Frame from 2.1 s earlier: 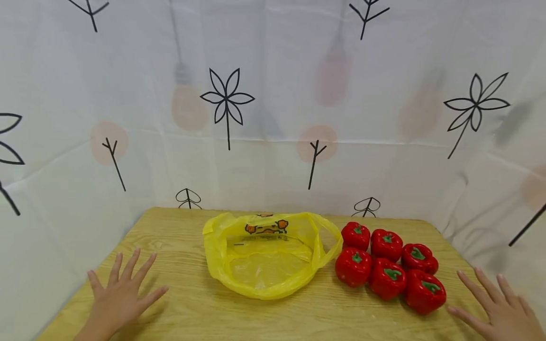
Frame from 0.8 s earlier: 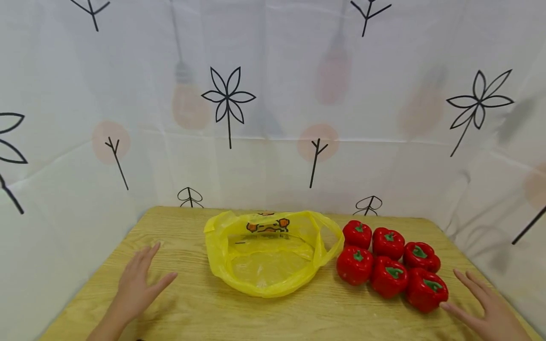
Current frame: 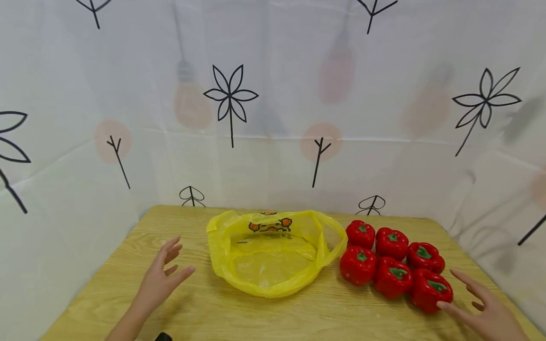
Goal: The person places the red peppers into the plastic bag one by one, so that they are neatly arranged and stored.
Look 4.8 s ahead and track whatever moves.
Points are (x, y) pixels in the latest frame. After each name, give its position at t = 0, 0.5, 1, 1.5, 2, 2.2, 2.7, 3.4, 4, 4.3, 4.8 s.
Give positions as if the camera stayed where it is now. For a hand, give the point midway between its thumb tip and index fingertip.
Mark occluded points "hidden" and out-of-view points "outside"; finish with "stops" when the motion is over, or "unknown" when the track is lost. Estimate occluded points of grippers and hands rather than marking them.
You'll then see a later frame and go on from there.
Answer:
red bell pepper: (431, 292) (431, 292) (431, 292) (431, 292) (432, 293) (435, 292) (439, 287) (436, 277) (427, 271) (422, 270) (414, 267)
left hand: (194, 250) (204, 251) (215, 249) (221, 248) stops
right hand: (455, 283) (451, 282) (444, 282) (438, 287) (442, 288) (445, 288) (452, 281) (449, 270) (442, 264) (438, 262) (426, 259)

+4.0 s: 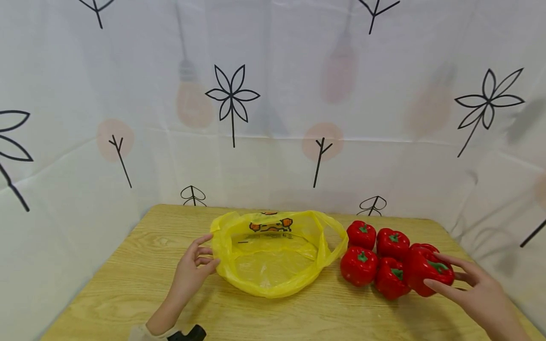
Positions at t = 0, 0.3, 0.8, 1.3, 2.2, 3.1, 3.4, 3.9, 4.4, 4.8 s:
red bell pepper: (428, 272) (423, 271) (415, 268) (404, 265) (379, 259) (351, 256) (343, 255) (332, 252) (316, 248) (302, 242)
right hand: (443, 266) (439, 264) (427, 260) (413, 258) (389, 252) (360, 249) (352, 249) (341, 247) (325, 243) (310, 240)

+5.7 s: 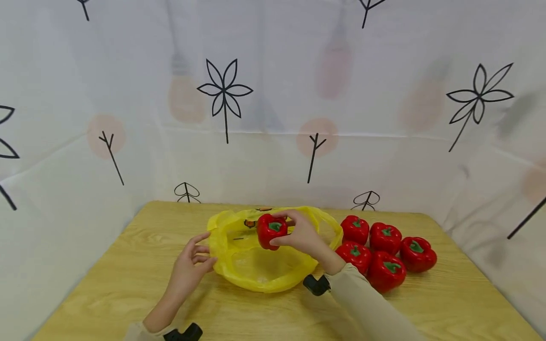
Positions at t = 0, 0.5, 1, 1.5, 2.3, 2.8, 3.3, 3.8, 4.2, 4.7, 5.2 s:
red bell pepper: (272, 232) (259, 228) (244, 233) (242, 238) stops
right hand: (279, 230) (264, 227) (249, 230) (245, 235) (252, 233) (257, 234) (265, 238) (269, 245) (282, 247) (298, 250) (317, 252)

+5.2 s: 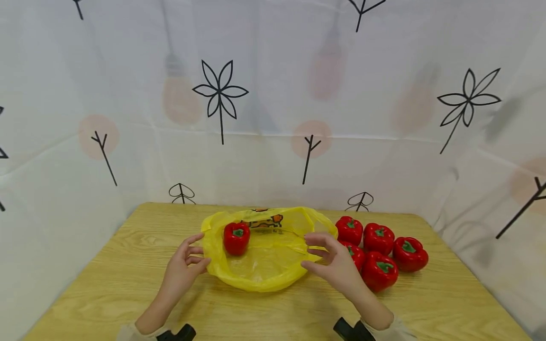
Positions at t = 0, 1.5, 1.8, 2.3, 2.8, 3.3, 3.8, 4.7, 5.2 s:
red bell pepper: (380, 272) (380, 272) (380, 272) (380, 272) (380, 272) (378, 272) (379, 272) (384, 261) (384, 255)
right hand: (311, 252) (372, 255) (382, 257) (394, 260) (392, 263) (388, 266) (389, 266) (395, 254) (394, 248)

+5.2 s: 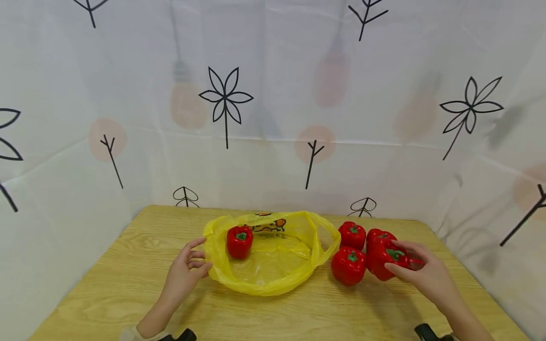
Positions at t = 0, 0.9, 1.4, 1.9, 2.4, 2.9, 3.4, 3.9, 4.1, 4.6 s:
red bell pepper: (386, 260) (372, 249) (359, 245) (345, 240) (330, 239) (316, 243) (302, 245) (291, 243) (286, 242) (277, 239)
right hand: (397, 253) (382, 242) (370, 237) (354, 235) (338, 235) (324, 238) (308, 241) (296, 238) (292, 238) (281, 235)

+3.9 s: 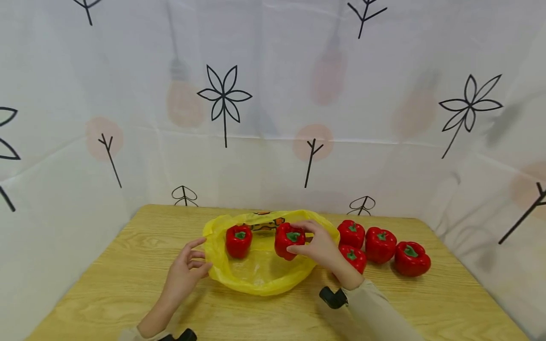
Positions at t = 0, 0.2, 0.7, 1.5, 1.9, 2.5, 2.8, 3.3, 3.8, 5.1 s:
red bell pepper: (290, 242) (285, 241) (276, 238) (266, 237) stops
right hand: (295, 237) (291, 237) (280, 234) (270, 233) (271, 234) (275, 231) (277, 228) (287, 227) (298, 232) (339, 244)

